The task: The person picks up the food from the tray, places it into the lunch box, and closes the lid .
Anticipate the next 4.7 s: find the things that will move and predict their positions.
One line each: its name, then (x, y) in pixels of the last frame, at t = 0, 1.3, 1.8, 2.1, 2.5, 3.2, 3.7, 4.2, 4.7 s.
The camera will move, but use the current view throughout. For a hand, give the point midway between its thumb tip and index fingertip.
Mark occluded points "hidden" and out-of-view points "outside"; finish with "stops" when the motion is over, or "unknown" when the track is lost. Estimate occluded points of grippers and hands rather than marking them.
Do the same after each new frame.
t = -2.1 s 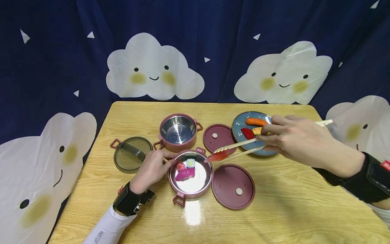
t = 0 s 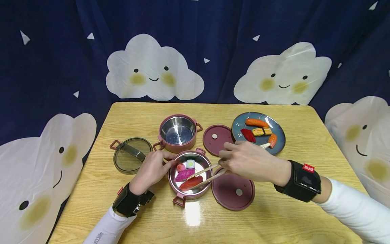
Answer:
cream-colored tongs: (221, 168) (255, 149) (267, 140) (273, 133) (280, 127) (297, 124) (302, 122) stops
left hand: (177, 160) (177, 159) (177, 159) (170, 150) (162, 137) (162, 132) stops
right hand: (228, 167) (250, 154) (259, 146) (267, 137) (277, 131) (290, 126) (296, 126) (293, 124) (293, 124)

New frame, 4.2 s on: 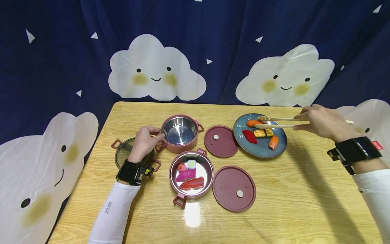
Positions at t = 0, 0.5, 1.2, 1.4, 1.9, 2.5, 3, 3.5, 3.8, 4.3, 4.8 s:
cream-colored tongs: (303, 123) (303, 122) (303, 121) (304, 119) (301, 115) (282, 112) (261, 110) (237, 110) (226, 111) (217, 115) (210, 118)
long orange sausage-shaped toy food: (258, 123) (258, 123) (258, 122) (258, 120) (252, 116) (234, 114) (214, 114) (195, 117) (185, 119) (180, 124) (177, 128)
right hand: (295, 126) (295, 126) (296, 125) (297, 123) (294, 119) (276, 116) (255, 113) (233, 112) (222, 113) (214, 119) (208, 121)

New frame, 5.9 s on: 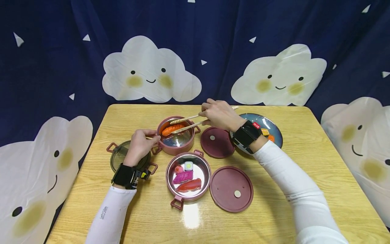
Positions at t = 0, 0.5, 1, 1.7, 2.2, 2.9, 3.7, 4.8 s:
cream-colored tongs: (204, 118) (219, 114) (240, 112) (277, 117) (294, 127) (299, 137) (295, 138) (282, 129)
dark red clam sushi: (245, 136) (245, 136) (245, 136) (245, 136) (245, 136) (245, 136) (245, 136) (238, 132)
right hand: (203, 121) (216, 117) (238, 115) (272, 121) (287, 131) (291, 140) (288, 143) (276, 135)

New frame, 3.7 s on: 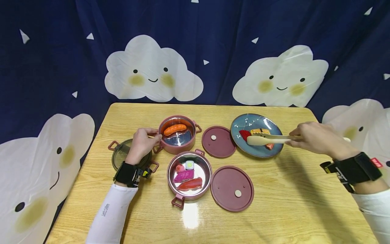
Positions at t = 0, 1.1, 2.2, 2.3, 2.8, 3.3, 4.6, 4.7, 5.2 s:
cream-colored tongs: (297, 138) (283, 130) (282, 128) (281, 127) (272, 118) (256, 112) (207, 117) (205, 118) (197, 123)
dark red clam sushi: (245, 135) (240, 131) (238, 130) (237, 129) (228, 124) (212, 120) (179, 132) (178, 132) (172, 135)
right hand: (289, 144) (278, 136) (277, 134) (276, 132) (268, 125) (252, 116) (206, 122) (205, 123) (197, 127)

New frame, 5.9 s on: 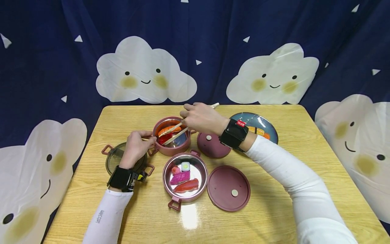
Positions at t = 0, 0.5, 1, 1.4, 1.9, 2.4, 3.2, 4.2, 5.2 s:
cream-colored tongs: (189, 124) (189, 123) (198, 119) (215, 114) (248, 107) (273, 111) (293, 125) (295, 127) (286, 118)
yellow egg sushi with seaweed band: (257, 131) (257, 131) (257, 131) (257, 131) (257, 131) (257, 131) (257, 131) (253, 131) (242, 125)
right hand: (189, 126) (189, 127) (199, 123) (215, 117) (243, 112) (267, 116) (286, 129) (288, 132) (278, 122)

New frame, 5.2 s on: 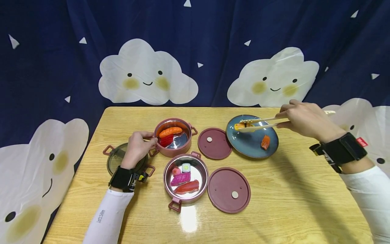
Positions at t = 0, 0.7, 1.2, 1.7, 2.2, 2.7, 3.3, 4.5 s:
cream-colored tongs: (286, 120) (263, 112) (237, 107) (217, 108) (204, 113) (199, 116) (198, 117) (230, 107)
yellow egg sushi with seaweed band: (244, 125) (223, 122) (202, 121) (186, 125) (179, 132) (178, 137) stops
right hand: (279, 124) (256, 117) (234, 112) (214, 112) (203, 116) (199, 120) (198, 120) (226, 112)

